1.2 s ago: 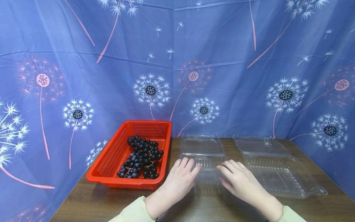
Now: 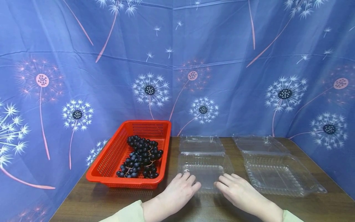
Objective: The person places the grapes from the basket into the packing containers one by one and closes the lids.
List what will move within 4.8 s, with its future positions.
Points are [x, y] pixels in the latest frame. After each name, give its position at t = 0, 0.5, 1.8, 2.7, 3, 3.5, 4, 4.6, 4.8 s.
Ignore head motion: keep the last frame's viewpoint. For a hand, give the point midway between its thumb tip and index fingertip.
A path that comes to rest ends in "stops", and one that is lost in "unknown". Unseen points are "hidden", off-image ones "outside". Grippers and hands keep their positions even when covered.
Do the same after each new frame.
clear plastic clamshell container: [204, 164] [204, 165] [204, 172] stops
left hand: [198, 190] [198, 193] [195, 206] [194, 209] [194, 209] [195, 209] [195, 208] [195, 206] [195, 205]
right hand: [222, 189] [222, 193] [230, 184] [236, 173] [236, 171] [235, 174] stops

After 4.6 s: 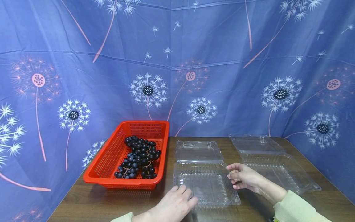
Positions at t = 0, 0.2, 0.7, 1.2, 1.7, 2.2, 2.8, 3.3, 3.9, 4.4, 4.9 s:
large bunch of black grapes: [143, 150] [143, 150] [143, 150] [143, 150] [143, 150] [143, 150] [143, 150] [143, 150] [143, 150] [148, 153] [148, 156]
left hand: [194, 205] [193, 204] [192, 200] [187, 185] [178, 161] [165, 149] [155, 148] [154, 148] [153, 150] [153, 153] [154, 154]

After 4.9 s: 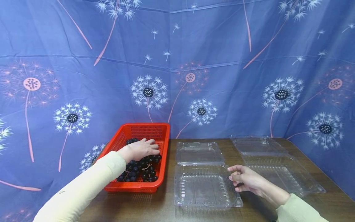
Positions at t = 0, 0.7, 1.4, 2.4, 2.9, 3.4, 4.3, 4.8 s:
left hand: [154, 156] [154, 155] [154, 157] [151, 156] [149, 153] [148, 150] [148, 145] [148, 143]

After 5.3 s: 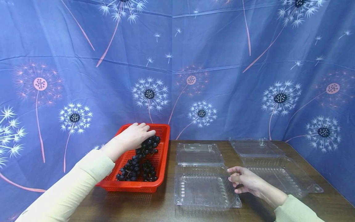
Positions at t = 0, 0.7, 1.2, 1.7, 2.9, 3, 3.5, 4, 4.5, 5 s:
large bunch of black grapes: [146, 145] [146, 140] [146, 137] [150, 136] [157, 134] [157, 134] [162, 136] [173, 144] [180, 156] [186, 167]
left hand: [149, 140] [149, 135] [149, 131] [153, 129] [158, 128] [159, 128] [163, 128] [172, 132] [179, 142] [188, 155]

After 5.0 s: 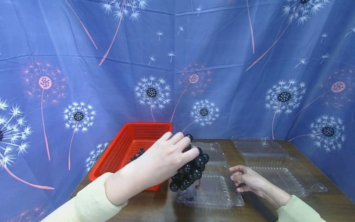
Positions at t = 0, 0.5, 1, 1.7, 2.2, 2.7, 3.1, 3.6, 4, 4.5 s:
large bunch of black grapes: [189, 166] [191, 176] [195, 180] [199, 179] [204, 178] [211, 181] [213, 181] [214, 181] [214, 182] [211, 183]
left hand: [191, 154] [195, 163] [198, 169] [207, 168] [213, 168] [220, 172] [225, 172] [229, 175] [235, 180] [234, 186]

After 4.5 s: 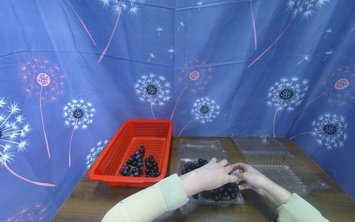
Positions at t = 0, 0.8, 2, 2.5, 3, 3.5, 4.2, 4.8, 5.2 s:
left hand: [234, 184] [231, 188] [212, 180] [197, 184] [197, 185] [198, 185] [195, 183] [196, 186] [195, 190]

